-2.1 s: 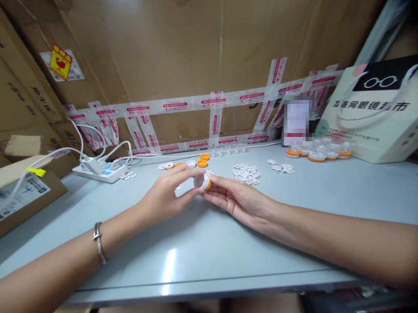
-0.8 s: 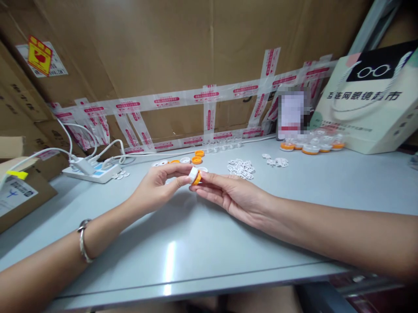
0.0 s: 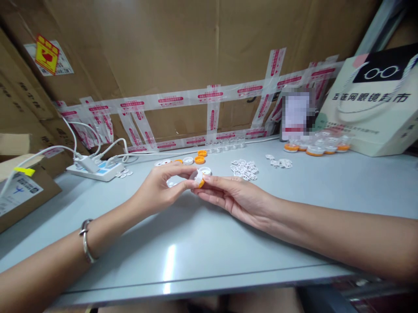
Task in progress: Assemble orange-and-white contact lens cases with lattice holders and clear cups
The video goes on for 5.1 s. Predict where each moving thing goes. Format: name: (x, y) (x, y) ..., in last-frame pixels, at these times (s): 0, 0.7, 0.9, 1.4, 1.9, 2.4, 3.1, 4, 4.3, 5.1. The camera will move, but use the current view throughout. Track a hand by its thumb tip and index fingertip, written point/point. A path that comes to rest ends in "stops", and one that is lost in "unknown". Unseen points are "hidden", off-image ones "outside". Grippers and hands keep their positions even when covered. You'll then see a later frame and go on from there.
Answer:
orange round cap: (201, 183) (204, 179) (205, 179) (205, 184) (206, 181) (203, 184) (201, 182) (202, 174) stops
white round housing: (198, 178) (195, 177) (196, 177) (196, 182) (198, 179) (197, 180) (196, 175) (184, 163) (185, 169) (189, 171)
left hand: (198, 182)/(201, 176) (197, 185)/(202, 171) (198, 185)/(201, 172) (196, 190)/(204, 177) (199, 187)/(202, 173) (198, 188)/(207, 172) (199, 182)/(200, 171) (187, 170)/(193, 153) (185, 175)/(195, 159) (187, 179)/(196, 163)
right hand: (203, 178)/(197, 180) (204, 171)/(199, 174) (205, 170)/(199, 174) (203, 175)/(197, 179) (205, 173)/(199, 176) (203, 172)/(197, 174) (204, 170)/(194, 171) (205, 172)/(197, 169) (204, 171)/(196, 169) (208, 169)/(202, 170)

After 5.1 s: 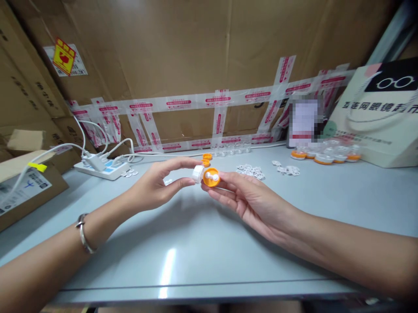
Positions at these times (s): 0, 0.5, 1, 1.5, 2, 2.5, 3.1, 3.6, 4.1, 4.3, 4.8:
orange round cap: (212, 177) (211, 178) (204, 189) (203, 194) (204, 192) (205, 193) (208, 184) stops
white round housing: (198, 174) (185, 204) (186, 214) (186, 214) (186, 214) (186, 214) (186, 212) (192, 179) (199, 184) stops
left hand: (195, 181)/(204, 166) (187, 210)/(193, 204) (199, 187)/(202, 188) (199, 195)/(200, 197) (199, 194)/(199, 197) (199, 196)/(203, 200) (194, 227)/(195, 209) (195, 187)/(198, 173) (201, 196)/(200, 179) (201, 196)/(200, 179) (203, 197)/(203, 181)
right hand: (216, 172)/(210, 173) (215, 176)/(210, 176) (209, 183)/(202, 186) (206, 190)/(201, 193) (207, 188)/(203, 190) (208, 187)/(204, 191) (212, 179)/(207, 183) stops

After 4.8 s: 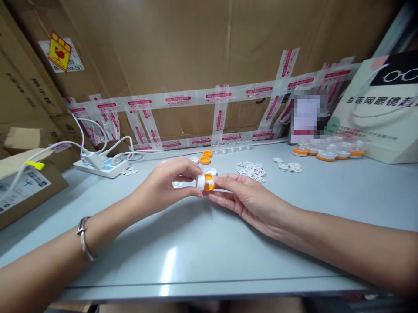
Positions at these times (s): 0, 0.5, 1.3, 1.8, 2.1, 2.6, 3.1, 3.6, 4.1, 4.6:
orange round cap: (209, 183) (209, 185) hidden hidden hidden hidden (194, 207) stops
white round housing: (201, 183) (203, 185) (198, 191) (193, 201) stops
white lens holder frame: hidden hidden hidden hidden hidden (274, 156) (233, 143) (209, 171) (196, 164) (196, 166)
left hand: (203, 195)/(203, 179) (206, 193)/(207, 184) (208, 197)/(208, 190) (202, 209)/(204, 204) (198, 206)/(205, 196) (208, 200)/(206, 186) (202, 187)/(203, 170) (207, 185)/(208, 181) (187, 172)/(189, 170) (189, 173)/(191, 172)
right hand: (210, 178)/(206, 182) (210, 180)/(209, 187) (204, 188)/(206, 193) (198, 203)/(200, 192) (228, 157)/(231, 161) (270, 163)/(273, 160) (226, 141)/(233, 147) (198, 174)/(210, 172) (247, 159)/(252, 158) (245, 153)/(252, 153)

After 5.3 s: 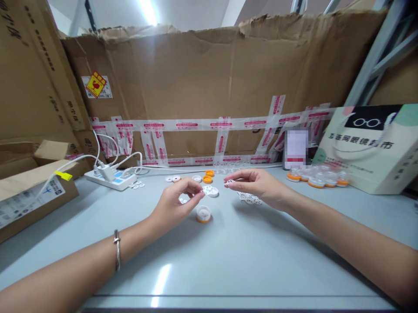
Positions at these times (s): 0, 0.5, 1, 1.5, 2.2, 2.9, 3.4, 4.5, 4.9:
white lens holder frame: (206, 190) (212, 192) (212, 194) (211, 196) (211, 197) (206, 188) (206, 190) (213, 189) (209, 195)
white lattice basket: (230, 183) (220, 190) (218, 194) (213, 195) (212, 197) (208, 188) (208, 190) (214, 190) hidden
white lattice basket: hidden hidden hidden hidden hidden hidden hidden (223, 181) (215, 191)
left hand: (202, 194)/(202, 194) (207, 198)/(207, 199) (207, 199)/(206, 202) (208, 200)/(208, 202) (206, 205)/(209, 200) (198, 191)/(198, 193) (199, 192)/(199, 194) (205, 194)/(207, 194) (206, 201)/(207, 202)
right hand: (227, 185)/(224, 182) (220, 197)/(216, 186) (219, 203)/(214, 194) (224, 203)/(209, 198) (221, 201)/(207, 201) (241, 178)/(239, 178) (237, 184)/(239, 185) (223, 188)/(219, 179) (213, 197)/(211, 189)

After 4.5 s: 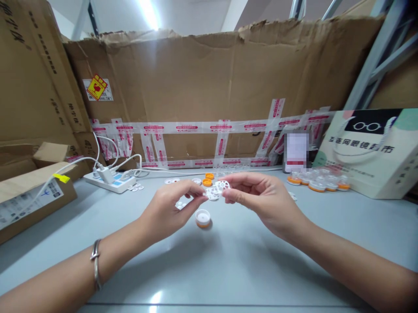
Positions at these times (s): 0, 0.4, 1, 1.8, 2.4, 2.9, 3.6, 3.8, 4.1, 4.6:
white lens holder frame: (212, 194) (207, 200) (207, 203) (207, 204) (211, 208) (208, 200) (204, 204) stops
white lattice basket: (222, 186) (213, 196) (214, 201) (211, 204) (213, 207) (209, 199) (205, 203) stops
left hand: (204, 198)/(205, 198) (205, 206)/(205, 207) (203, 206)/(203, 209) (203, 208)/(202, 210) (203, 209)/(204, 213) (208, 221)/(203, 213) (209, 218)/(206, 205) stops
right hand: (222, 193)/(218, 184) (212, 202)/(209, 193) (213, 211)/(212, 203) (214, 211)/(205, 201) (208, 215)/(214, 206) (208, 204)/(202, 192) (205, 206)/(203, 204) (206, 207)/(204, 205) (204, 211)/(205, 211) (223, 177)/(220, 172)

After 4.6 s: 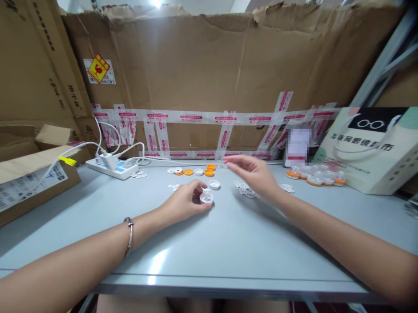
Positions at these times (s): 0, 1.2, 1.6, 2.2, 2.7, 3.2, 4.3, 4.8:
white round housing: (206, 199) (210, 191) (209, 191) (207, 192) (208, 192) (208, 191) stops
white lens holder frame: (206, 192) (209, 182) (210, 179) (210, 182) stops
white lattice basket: (206, 191) (210, 181) (211, 179) (210, 181) stops
clear plastic cup: hidden (213, 170) (211, 176) (211, 179) stops
left hand: (212, 205)/(209, 192) (215, 196)/(208, 180) (214, 196)/(205, 175) (215, 197)/(202, 178) (216, 197)/(201, 176) (216, 195)/(204, 177) (207, 189)/(199, 174) (211, 189)/(203, 173)
right hand: (227, 165)/(224, 161) (215, 179)/(212, 165) (213, 185)/(207, 172) (207, 190)/(211, 181) (206, 186)/(214, 177) (211, 179)/(212, 176) (209, 199)/(202, 176) (212, 180)/(208, 176)

